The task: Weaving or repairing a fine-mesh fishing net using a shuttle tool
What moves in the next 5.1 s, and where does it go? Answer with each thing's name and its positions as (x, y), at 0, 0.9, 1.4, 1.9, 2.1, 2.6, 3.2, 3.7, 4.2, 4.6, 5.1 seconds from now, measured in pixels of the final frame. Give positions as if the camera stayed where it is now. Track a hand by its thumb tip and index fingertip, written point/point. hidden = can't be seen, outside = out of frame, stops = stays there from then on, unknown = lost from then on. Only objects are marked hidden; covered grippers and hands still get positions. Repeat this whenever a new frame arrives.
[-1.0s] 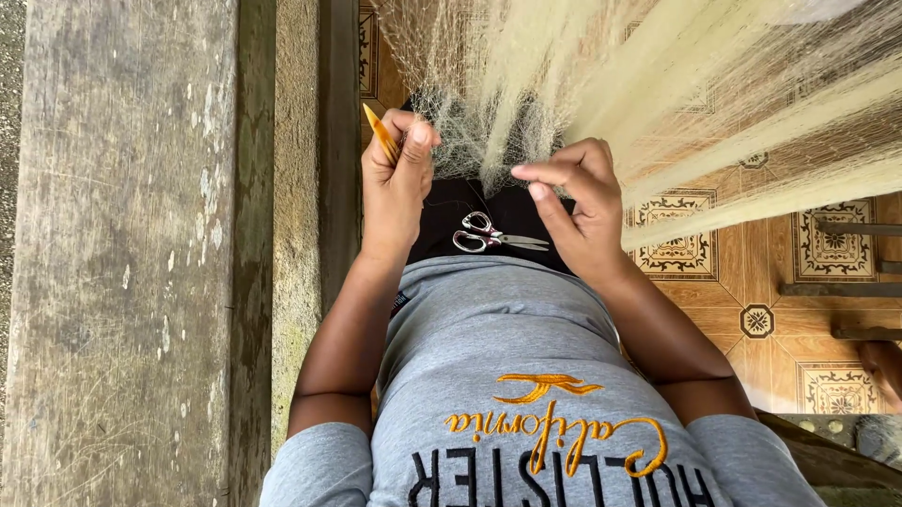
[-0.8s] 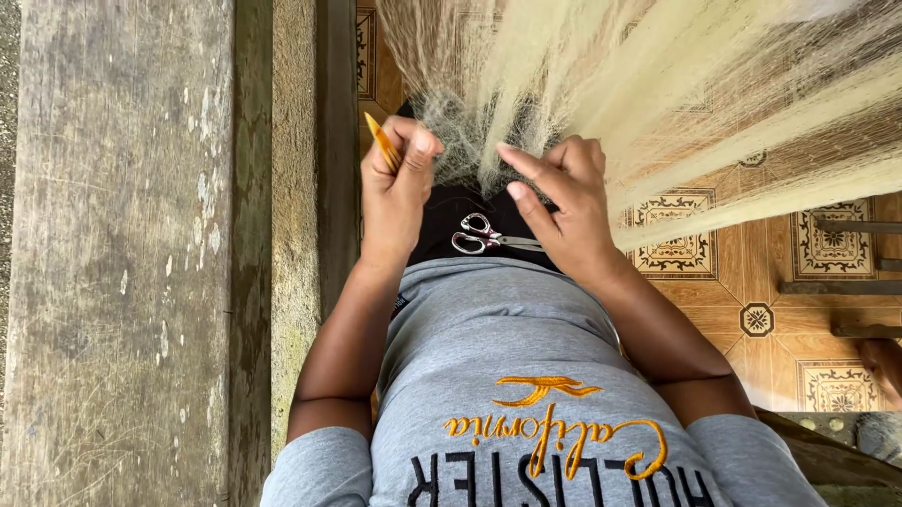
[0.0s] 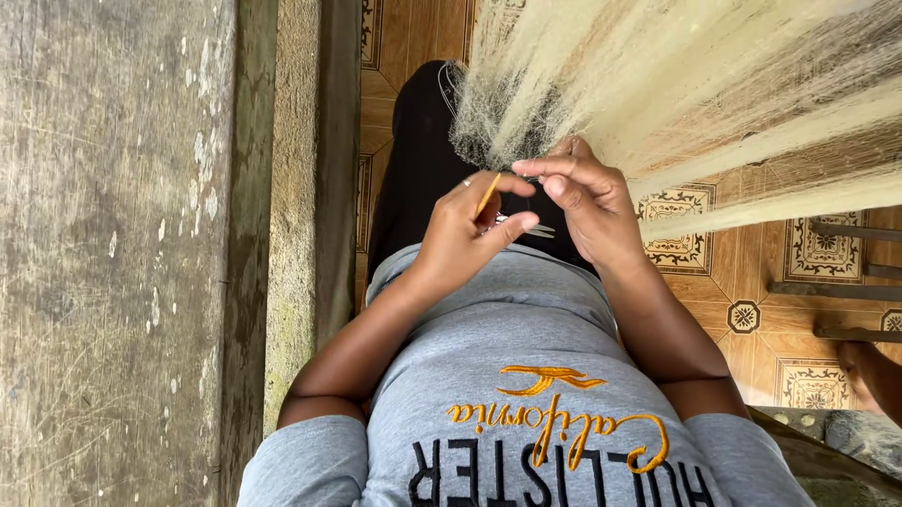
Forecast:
orange netting shuttle: (485, 200) (477, 232) (484, 212) (458, 258) (428, 230) (430, 212) (465, 166) (440, 151) (431, 161) (429, 181) (446, 172)
pale fine-mesh fishing net: (564, 77) (574, 80) (581, 84) (580, 85) (579, 87) (576, 86) (567, 86) (560, 93) (562, 97) (552, 93) (560, 90)
left hand: (537, 218)/(529, 186) (521, 248)/(526, 262) (520, 207)/(533, 189) (494, 248)/(506, 260) (456, 214)/(478, 234) (433, 186)/(454, 212) (520, 176)/(519, 148) (477, 131)/(476, 145) (471, 140)/(471, 156) (468, 160)/(471, 168) (489, 151)/(489, 159)
right hand: (547, 180)/(524, 160) (575, 190)/(540, 165) (556, 203)/(523, 180) (560, 191)/(543, 175) (551, 195)/(541, 177) (554, 201)/(569, 168) (542, 172)/(537, 165) (583, 138)/(576, 140) (582, 166)/(603, 144) (566, 162)/(573, 159) (596, 157)/(647, 147)

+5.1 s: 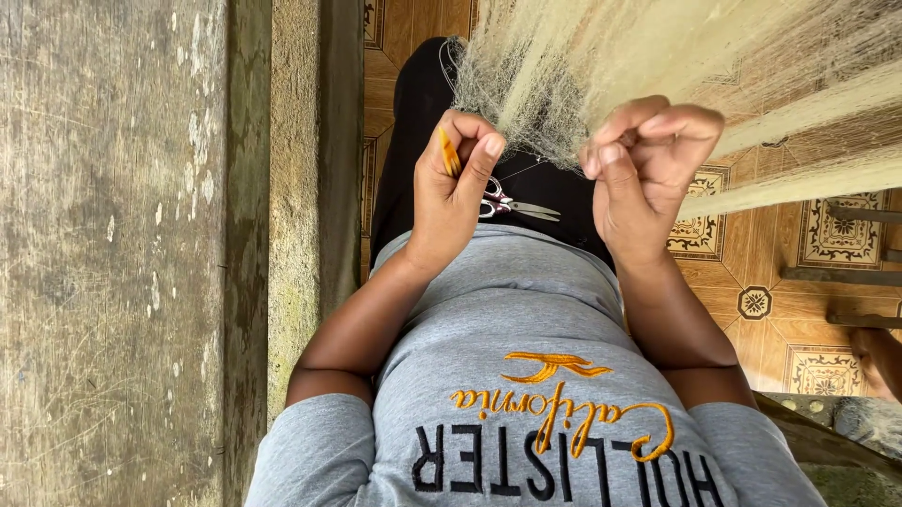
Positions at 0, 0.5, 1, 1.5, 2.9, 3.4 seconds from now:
orange netting shuttle: (450, 156) (469, 169) (495, 157) (475, 151) (459, 154) (468, 170)
pale fine-mesh fishing net: (571, 68) (585, 69) (595, 73) stops
left hand: (494, 134)/(494, 143) (512, 144)/(509, 155) (544, 138)/(535, 151) (526, 138)/(521, 150) (509, 145)/(513, 154) (519, 157)/(522, 166)
right hand: (608, 140)/(663, 129) (594, 152)/(588, 101) (609, 117)/(613, 117) (599, 147)/(595, 140) (627, 168)/(593, 166) (585, 183)/(571, 135)

